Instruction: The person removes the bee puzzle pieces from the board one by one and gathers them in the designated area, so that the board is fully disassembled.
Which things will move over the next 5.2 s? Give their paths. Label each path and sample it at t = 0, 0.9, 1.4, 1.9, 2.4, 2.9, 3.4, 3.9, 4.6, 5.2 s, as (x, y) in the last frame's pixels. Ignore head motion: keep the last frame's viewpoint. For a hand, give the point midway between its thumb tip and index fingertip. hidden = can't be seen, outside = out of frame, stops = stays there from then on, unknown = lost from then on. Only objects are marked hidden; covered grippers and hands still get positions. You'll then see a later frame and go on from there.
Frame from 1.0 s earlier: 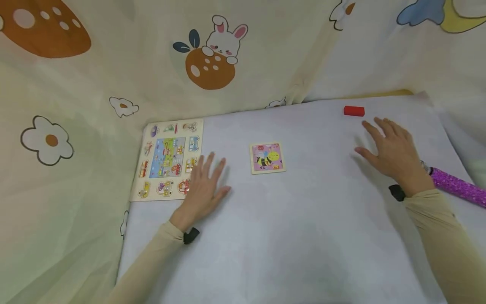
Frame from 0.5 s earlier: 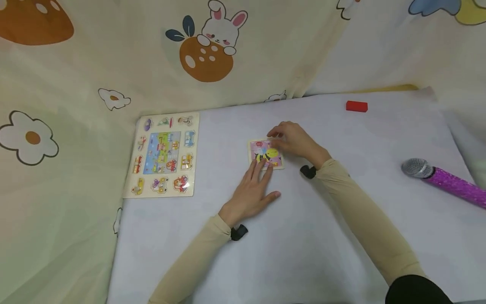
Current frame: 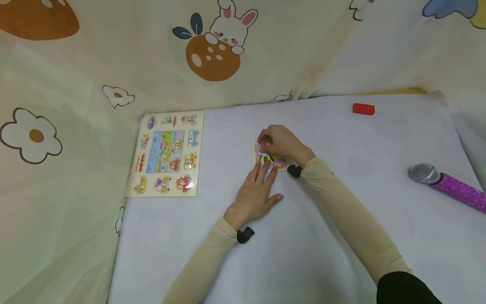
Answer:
pink corner jigsaw piece with red mark: (260, 146) (259, 145) (258, 146) (278, 135) (305, 133) stops
right hand: (261, 147) (261, 146) (259, 148) (281, 134) (310, 130) (306, 135) (305, 134) (278, 142) (271, 147) (272, 146)

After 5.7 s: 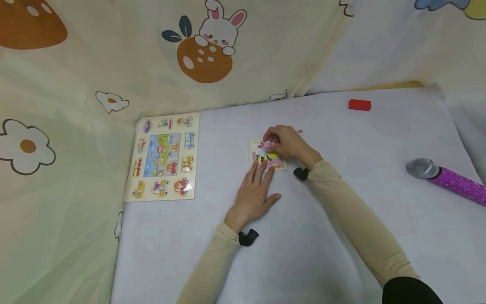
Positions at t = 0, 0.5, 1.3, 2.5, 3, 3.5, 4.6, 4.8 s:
pink edge jigsaw piece with red pattern: (267, 144) (265, 145) (316, 130) hidden (315, 133) stops
right hand: (268, 146) (267, 146) (320, 129) (297, 139) (279, 145) stops

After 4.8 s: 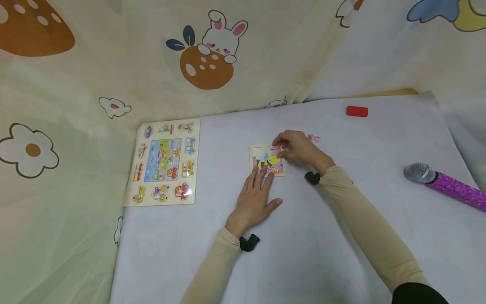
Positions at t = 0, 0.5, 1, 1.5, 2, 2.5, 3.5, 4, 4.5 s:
pink corner jigsaw piece with yellow tab: (277, 149) (276, 151) (297, 138) (333, 132) (332, 136) stops
right hand: (278, 151) (277, 151) (302, 137) (339, 130) (336, 136) (323, 133) (262, 160) stops

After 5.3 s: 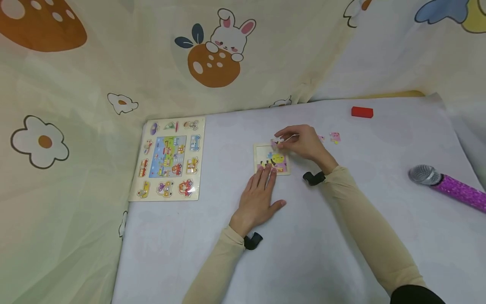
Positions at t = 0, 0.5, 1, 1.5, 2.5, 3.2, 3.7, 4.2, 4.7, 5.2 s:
pink jigsaw piece with bee tail: (277, 143) (300, 148) (305, 153) (306, 152) hidden hidden hidden hidden hidden (305, 154)
jigsaw piece with blue wing and bee stripes: (271, 159) (271, 159) (271, 159) (271, 159) (272, 158) (270, 158) (269, 158) (269, 159) (282, 151) (318, 146)
right hand: (280, 141) (303, 147) (309, 154) (307, 152) (273, 158) (272, 158) (271, 159) (273, 157) (289, 149) (325, 146)

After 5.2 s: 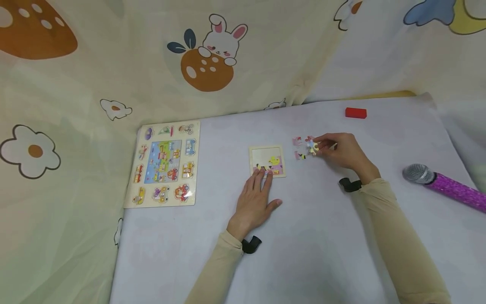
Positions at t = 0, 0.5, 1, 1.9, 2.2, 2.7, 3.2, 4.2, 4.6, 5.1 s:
jigsaw piece with yellow bee face: (276, 160) (276, 160) (276, 160) (276, 160) (275, 161) (276, 160) (274, 160) (304, 149) (329, 146) (333, 151)
right hand: (320, 147) (323, 153) (323, 154) (289, 157) (282, 160) (282, 160) (280, 159) (310, 147) (335, 145) (339, 150)

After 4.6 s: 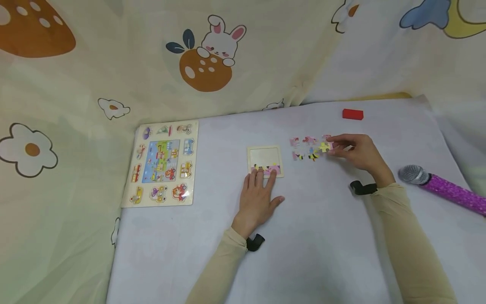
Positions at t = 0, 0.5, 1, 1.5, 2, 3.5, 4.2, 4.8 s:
pink corner jigsaw piece with dark striped tab: (255, 168) (255, 168) (255, 168) (255, 168) (255, 168) (254, 169) (259, 163) (288, 155)
right hand: (332, 146) (336, 150) (335, 153) (331, 150) (283, 154) (254, 168) (260, 158) (291, 153)

